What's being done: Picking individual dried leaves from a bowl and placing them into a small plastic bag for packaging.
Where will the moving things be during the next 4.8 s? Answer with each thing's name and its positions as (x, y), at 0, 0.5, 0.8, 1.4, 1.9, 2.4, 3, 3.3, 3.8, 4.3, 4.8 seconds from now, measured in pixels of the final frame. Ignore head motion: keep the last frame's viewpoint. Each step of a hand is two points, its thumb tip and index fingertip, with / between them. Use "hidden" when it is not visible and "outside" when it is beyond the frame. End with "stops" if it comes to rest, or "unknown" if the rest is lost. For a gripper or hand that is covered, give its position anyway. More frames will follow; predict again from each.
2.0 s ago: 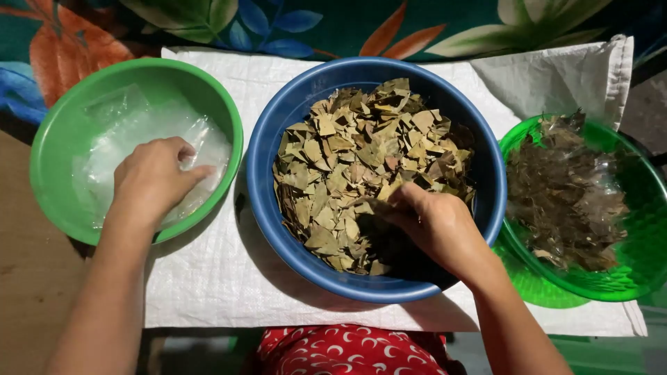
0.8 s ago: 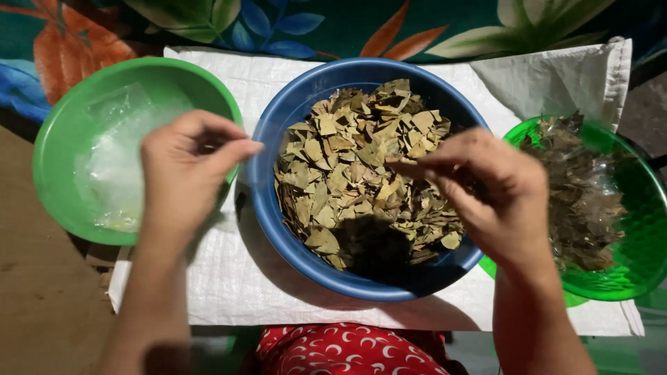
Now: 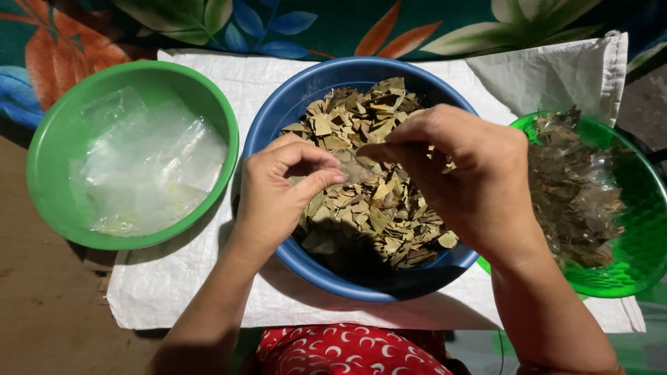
small clear plastic bag: (349, 171) (352, 170) (353, 173) (357, 173) (331, 170) (335, 172) (340, 188) (339, 187) (338, 191) (336, 183) (340, 185)
brown dried leaf: (373, 152) (393, 146) (374, 166) (362, 170) (330, 166) (331, 169) hidden hidden hidden hidden hidden
dark olive dried leaf: hidden hidden hidden hidden hidden (353, 219) (364, 162) (364, 174) (370, 156) (365, 162) (349, 180)
left hand: (346, 174)/(339, 168) (347, 174)/(343, 171) (353, 180)/(346, 172) (375, 186)/(363, 161) (327, 175)/(326, 165) (328, 176)/(327, 170) (333, 187)/(336, 185) (331, 185)/(339, 185) (332, 185)/(329, 177) (329, 183)/(322, 175) (336, 187)/(337, 180)
right hand: (370, 154)/(388, 149) (399, 138)/(411, 146) (380, 163)/(381, 167) (378, 162)/(398, 164) (330, 246)/(322, 220) (367, 224)/(363, 221) (363, 167)/(369, 158) (366, 170)/(363, 162) (370, 155)/(372, 139) (368, 166)/(375, 154) (354, 181)/(352, 175)

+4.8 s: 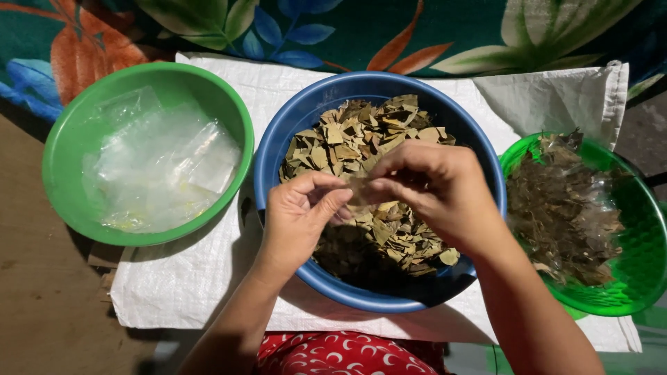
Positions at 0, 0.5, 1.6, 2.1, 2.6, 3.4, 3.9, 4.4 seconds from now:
small clear plastic bag: (353, 194) (352, 190) (329, 177) (341, 183) (347, 194) (349, 192) (355, 196) (343, 186)
pale green dried leaf: hidden hidden hidden (385, 157) (384, 168) (387, 158) (390, 176) (399, 168)
left hand: (350, 196)/(351, 188) (347, 193)/(349, 185) (328, 180)/(326, 163) (335, 181)/(340, 177) (341, 181)/(346, 198) (339, 188)/(353, 197) (342, 194)/(328, 223) (329, 181)/(353, 178)
right hand: (369, 190)/(368, 185) (381, 190)/(377, 183) (327, 245)/(323, 248) (382, 171)/(383, 165) (389, 165)/(393, 152) (391, 162)/(393, 128) (390, 177)/(388, 171) (409, 168)/(403, 162)

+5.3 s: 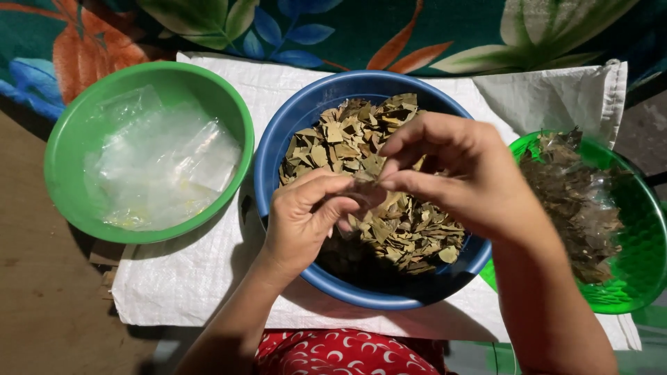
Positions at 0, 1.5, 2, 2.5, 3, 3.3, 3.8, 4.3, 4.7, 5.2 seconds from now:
small clear plastic bag: (361, 194) (348, 181) (357, 193) (361, 202) (352, 201) (362, 202) (364, 204) (335, 181) (336, 180) (351, 191)
olive brown dried leaf: hidden (374, 153) (387, 156) (373, 195) hidden hidden hidden hidden hidden hidden
left hand: (355, 204)/(361, 191) (340, 185)/(336, 168) (354, 192)/(348, 175) (364, 200)/(359, 184) (370, 209)/(332, 137) (358, 203)/(353, 174) (372, 210)/(367, 191) (330, 180)/(325, 172) (329, 180)/(325, 161) (335, 181)/(334, 174)
right hand: (383, 184)/(383, 157) (384, 151)/(377, 151) (397, 161)/(398, 159) (383, 199)/(382, 196) (371, 209)/(374, 191) (380, 195)/(372, 190) (365, 200)/(377, 201) (370, 218)/(365, 211) (363, 237)/(362, 233) (393, 186)/(388, 159)

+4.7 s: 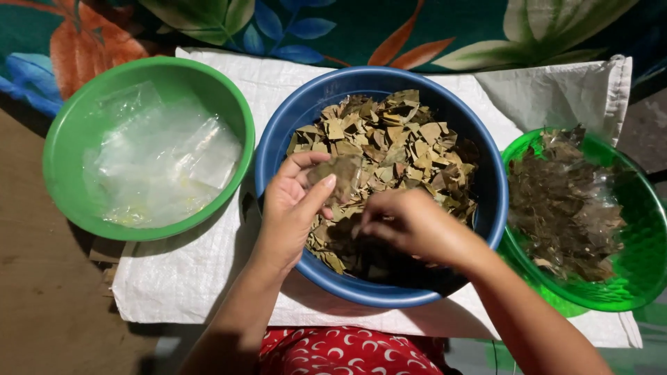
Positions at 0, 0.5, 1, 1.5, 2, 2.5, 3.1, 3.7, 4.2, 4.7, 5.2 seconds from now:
small clear plastic bag: (338, 176) (353, 188) (351, 197) (378, 210) (384, 215) (384, 222) (371, 194) (373, 209) (361, 211) (378, 206) (378, 221)
small olive dried leaf: hidden (398, 173) (401, 157) (393, 173) (394, 167) (384, 186) (400, 176) (384, 197) hidden hidden hidden
left hand: (331, 177)/(327, 158) (337, 178)/(336, 170) (349, 193)/(357, 174) (375, 208)/(378, 180) (389, 221)/(390, 192) (384, 219)/(388, 196) (357, 193)/(353, 182) (380, 213)/(371, 184) (376, 219)/(368, 168) (376, 218)/(370, 194) (375, 227)/(376, 204)
right hand: (365, 234)/(364, 230) (396, 183)/(391, 156) (391, 158)/(406, 139) (386, 162)/(398, 144) (394, 162)/(409, 146) (382, 190)/(383, 180) (417, 188)/(423, 178) (399, 205)/(396, 195) (384, 217)/(361, 209) (399, 203)/(390, 191) (391, 220)/(378, 222)

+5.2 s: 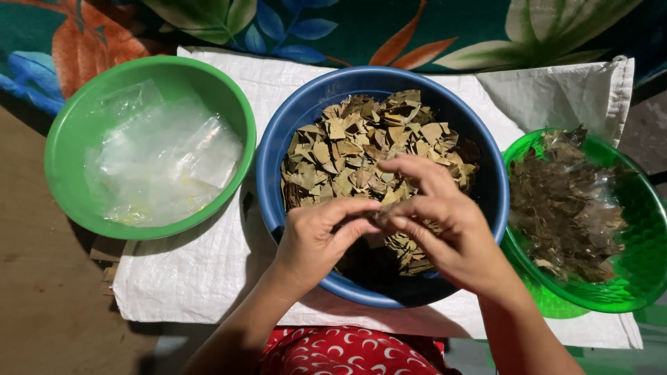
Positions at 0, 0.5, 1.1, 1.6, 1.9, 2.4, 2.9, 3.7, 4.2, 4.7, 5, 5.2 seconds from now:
small clear plastic bag: (378, 221) (376, 237) (379, 232) (378, 227) (382, 232) (378, 230) (374, 233) (357, 221) (362, 221) (377, 227) (378, 235) (379, 242)
left hand: (375, 227)/(376, 204) (377, 235)/(382, 200) (378, 231)/(383, 191) (379, 232)/(374, 186) (382, 237)/(383, 193) (381, 232)/(381, 202) (383, 223)/(380, 209) (366, 211)/(361, 189) (380, 238)/(370, 190) (385, 230)/(376, 223) (381, 238)/(375, 226) (379, 242)/(374, 235)
right hand: (391, 220)/(378, 223) (409, 228)/(384, 226) (410, 281)/(397, 259) (383, 248)/(406, 243) (385, 251)/(414, 256) (402, 237)/(398, 235) (379, 245)/(367, 245) (379, 243)/(376, 221) (374, 244)/(356, 231) (371, 246)/(368, 238) (385, 257)/(384, 258) (386, 261)/(384, 262)

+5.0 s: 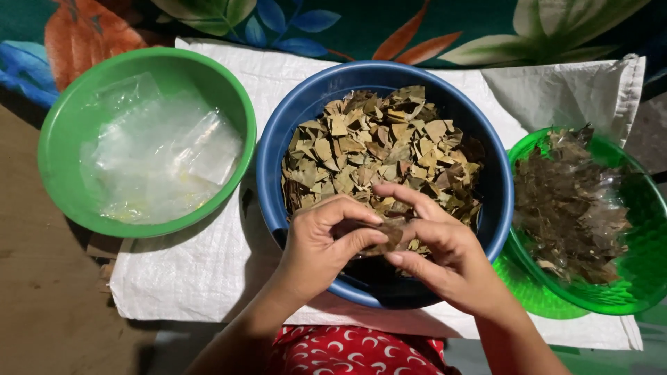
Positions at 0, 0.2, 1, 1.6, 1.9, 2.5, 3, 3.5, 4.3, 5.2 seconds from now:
small clear plastic bag: (384, 235) (384, 243) (393, 227) (536, 181) (546, 176) (564, 182) hidden hidden hidden hidden
small clear plastic bag: hidden hidden hidden hidden hidden hidden hidden hidden (190, 132) (227, 130)
left hand: (385, 237)/(379, 225) (383, 241)/(378, 234) (385, 242)/(379, 217) (377, 241)/(375, 223) (378, 246)/(378, 226) (381, 249)/(378, 231) (368, 258)/(359, 245) (306, 210)/(311, 193) (205, 131)/(174, 130) (234, 135)/(231, 121)
right hand: (390, 257)/(388, 258) (390, 261)/(388, 262) (418, 229)/(419, 226) (540, 193)/(541, 181) (548, 186)/(543, 168) (452, 188)/(443, 165) (366, 270)/(365, 248) (394, 230)/(394, 227) (421, 210)/(417, 183) (426, 198)/(425, 187)

